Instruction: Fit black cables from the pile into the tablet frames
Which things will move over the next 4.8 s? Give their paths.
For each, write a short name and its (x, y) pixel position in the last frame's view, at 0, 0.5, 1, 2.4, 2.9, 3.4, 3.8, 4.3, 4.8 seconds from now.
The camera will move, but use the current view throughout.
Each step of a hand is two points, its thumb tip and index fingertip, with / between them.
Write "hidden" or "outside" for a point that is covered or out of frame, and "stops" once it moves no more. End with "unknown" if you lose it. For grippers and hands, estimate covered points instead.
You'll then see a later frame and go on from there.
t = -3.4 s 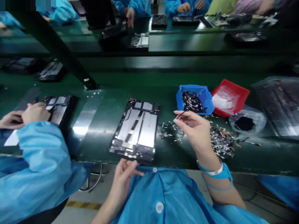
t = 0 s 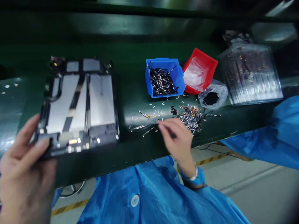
right hand: (162, 126)/(156, 124) (174, 111)/(173, 113) (173, 111)/(171, 113) (166, 119)/(158, 116) (176, 108)/(174, 110) (172, 115)/(170, 116) (173, 114)/(171, 115) (167, 115)/(167, 118) (156, 117)/(154, 119)

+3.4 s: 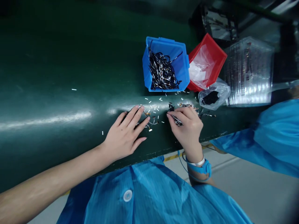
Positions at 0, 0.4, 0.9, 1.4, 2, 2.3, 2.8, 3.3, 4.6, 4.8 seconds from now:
right hand: (170, 113)/(167, 114) (171, 112)/(168, 113) (164, 113)/(163, 116) (151, 114)/(148, 116) (154, 120)/(147, 115) (154, 119)/(147, 115) (151, 113)/(147, 117) (153, 122)/(145, 115) (175, 99)/(175, 101) (170, 103)/(167, 104)

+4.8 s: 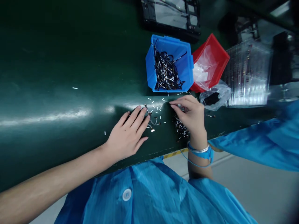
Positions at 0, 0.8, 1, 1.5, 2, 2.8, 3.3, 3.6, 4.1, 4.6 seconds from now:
thin curved black cable: hidden hidden hidden hidden hidden (148, 114) (161, 117) (164, 117) (148, 114) (162, 89)
left hand: (148, 135)/(149, 116) (147, 136)/(150, 117) (148, 136)/(151, 118) (147, 136)/(151, 119) (147, 136)/(151, 118) (146, 136)/(150, 117) (155, 119)/(154, 119) (162, 117)/(159, 123) (150, 112)/(155, 116) (146, 102)/(149, 92)
right hand: (173, 104)/(170, 105) (155, 113)/(153, 117) (154, 112)/(152, 116) (155, 115)/(154, 118) (156, 118)/(151, 118) (153, 114)/(151, 117) (170, 113)/(165, 117) (169, 113)/(168, 113) (153, 111)/(147, 110) (179, 82)/(170, 77)

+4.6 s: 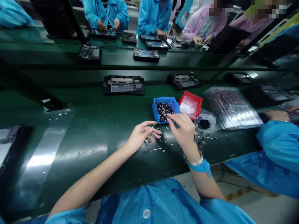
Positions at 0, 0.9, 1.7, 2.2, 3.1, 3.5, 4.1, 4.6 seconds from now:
black tablet frame with silver panels: (124, 85) (124, 85) (120, 88) (117, 89) (124, 149) stops
thin curved black cable: (163, 121) (162, 119) (178, 103) (182, 106) (81, 165) (79, 162) (82, 158) (78, 157)
left hand: (156, 127)/(157, 123) (154, 130)/(151, 114) unknown
right hand: (169, 117)/(165, 116) (170, 122)/(163, 116) (171, 120)/(168, 119) (172, 120)/(169, 121) (110, 146)/(110, 144) (111, 144)/(112, 144) (113, 142)/(115, 143) (115, 142)/(114, 138)

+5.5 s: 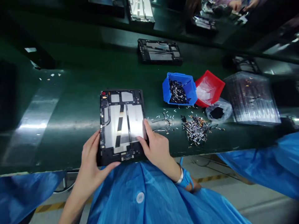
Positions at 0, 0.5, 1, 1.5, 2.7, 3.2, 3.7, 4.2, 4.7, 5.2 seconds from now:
black tablet frame with silver panels: (122, 126) (99, 61) (98, 33) (55, 11) stops
black tablet frame with silver panels: (160, 51) (160, 51) (160, 51) (160, 51) (160, 51) (160, 51) (160, 51) (160, 51) (117, 33) (117, 60)
thin curved black cable: (108, 116) (86, 49) (87, 27) (66, 13) (66, 13) (66, 13) (66, 13) hidden hidden hidden
thin curved black cable: hidden (171, 122) (171, 120) (169, 124) (161, 111) (157, 117) (156, 114) (157, 113) (177, 106) (180, 112)
left hand: (117, 157)/(101, 132) (79, 75)/(70, 61) (90, 47)/(75, 31) (170, 125)/(163, 133) (158, 118)/(160, 113) (156, 122)/(160, 106) (154, 122)/(157, 106) (156, 122)/(162, 106) (106, 22)/(102, 30) (106, 74)/(104, 76)
right hand: (138, 137)/(142, 121) (173, 121)/(171, 121) (174, 121)/(173, 123) (171, 129)/(170, 129) (169, 117)/(165, 115) (158, 119)/(156, 117) (166, 116)/(159, 113) (162, 116)/(156, 116) (178, 111)/(172, 109) (180, 109)/(174, 111)

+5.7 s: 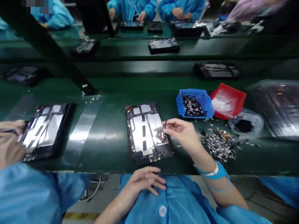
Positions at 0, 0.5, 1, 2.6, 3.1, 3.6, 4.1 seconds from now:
black tablet frame with silver panels: (147, 132) (147, 132) (147, 132) (147, 132) (139, 117) (138, 97) (136, 75)
thin curved black cable: (164, 133) (133, 127) (131, 126) (133, 127) (133, 108) (133, 91) (132, 73)
left hand: (157, 180)/(162, 173) (124, 144)/(122, 133) (131, 145)/(130, 135) (130, 149)/(123, 132) (127, 131)/(122, 120) unknown
right hand: (162, 130)/(162, 125) (132, 123)/(131, 121) (133, 122)/(134, 122) (161, 129)/(157, 118) (180, 137)/(172, 131) (190, 136)/(189, 137) (185, 145)/(185, 148)

